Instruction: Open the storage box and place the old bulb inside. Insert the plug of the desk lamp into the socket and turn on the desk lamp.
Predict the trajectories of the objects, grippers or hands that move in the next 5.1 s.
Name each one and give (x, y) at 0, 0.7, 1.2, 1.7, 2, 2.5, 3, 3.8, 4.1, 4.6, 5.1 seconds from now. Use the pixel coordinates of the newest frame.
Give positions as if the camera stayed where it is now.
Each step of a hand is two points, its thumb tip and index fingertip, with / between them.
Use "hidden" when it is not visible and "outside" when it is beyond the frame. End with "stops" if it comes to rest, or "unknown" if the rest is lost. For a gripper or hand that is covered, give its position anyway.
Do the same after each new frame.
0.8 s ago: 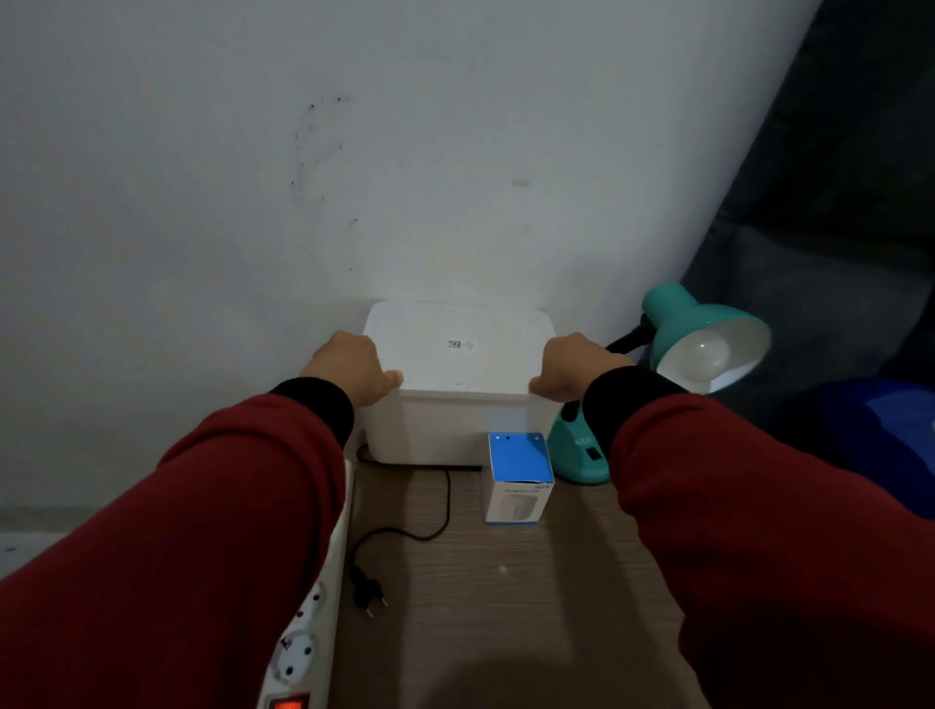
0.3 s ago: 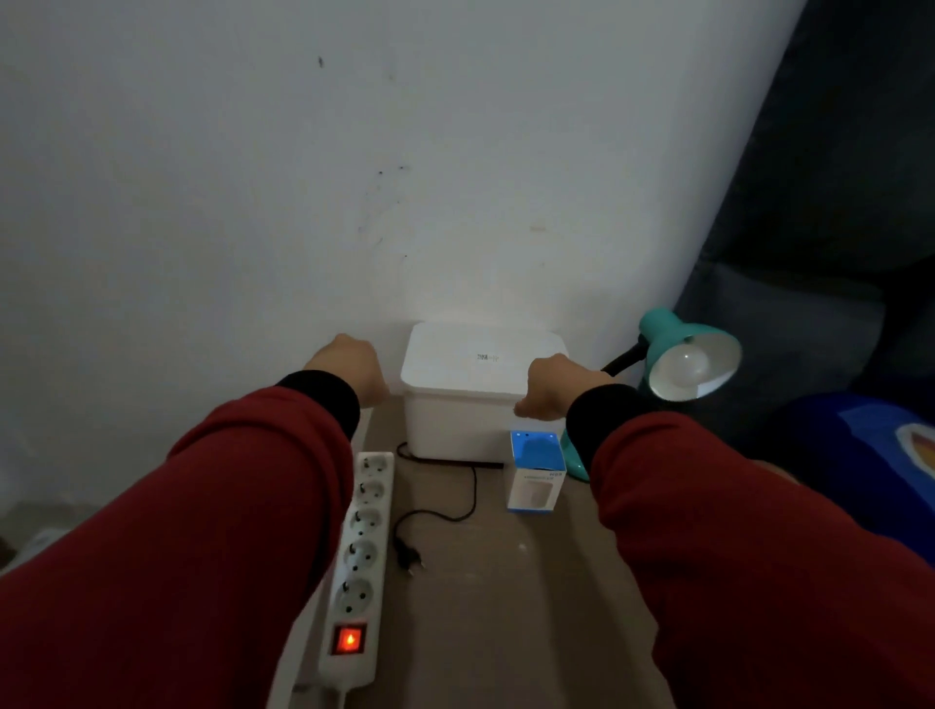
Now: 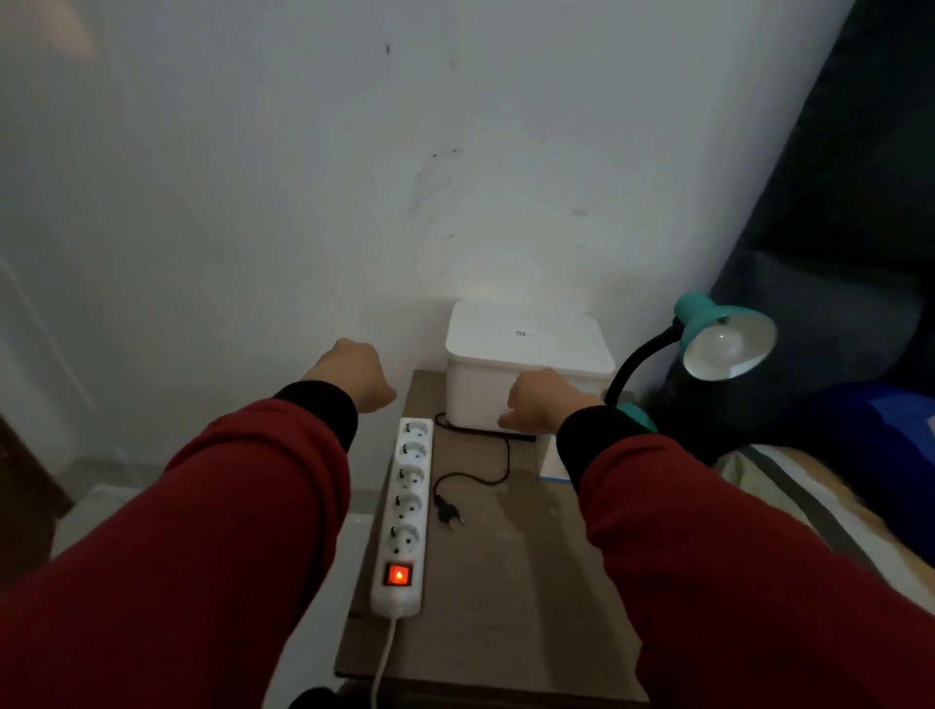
black lamp plug with cord: (447, 512) (444, 514) (449, 495) (415, 482) (406, 494) (408, 499) stops
left hand: (393, 381)/(359, 380) (396, 518)/(390, 487) (396, 516)/(392, 484) (395, 513)/(390, 486) (393, 513)/(390, 486) (393, 512)/(388, 487) (394, 513)/(389, 487) (393, 512)/(388, 486) (395, 513)/(390, 486) (393, 489)/(372, 498) (493, 423)/(475, 411)
right hand: (498, 415)/(522, 416) (432, 504)/(451, 473) (440, 503)/(456, 464) (411, 489)/(417, 449) (401, 494)/(411, 470) (401, 496)/(415, 478) (399, 497)/(410, 478) (399, 505)/(409, 487) (406, 508)/(411, 463) (479, 498)/(493, 477) (596, 445)/(607, 422)

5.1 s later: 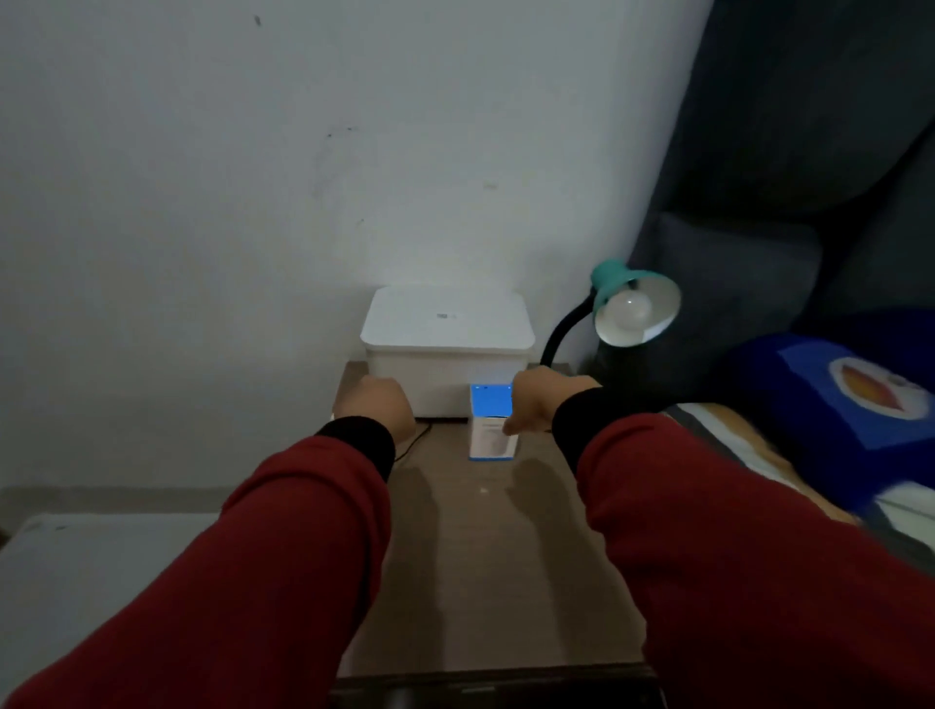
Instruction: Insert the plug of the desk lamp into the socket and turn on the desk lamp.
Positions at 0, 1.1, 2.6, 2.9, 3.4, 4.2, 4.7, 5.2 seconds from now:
left hand: (399, 412)/(384, 402) (553, 445)/(541, 413) (549, 450)/(539, 419) (549, 449)/(540, 418) (550, 450)/(540, 419) (550, 451)/(539, 421) (554, 438)/(543, 407) (553, 436)/(542, 404)
right hand: (503, 423)/(518, 399) (560, 437)/(564, 407) (571, 433)/(568, 414) (572, 429)/(568, 414) (570, 432)/(568, 413) (558, 432)/(560, 403) (556, 430)/(561, 398) (563, 444)/(570, 415)

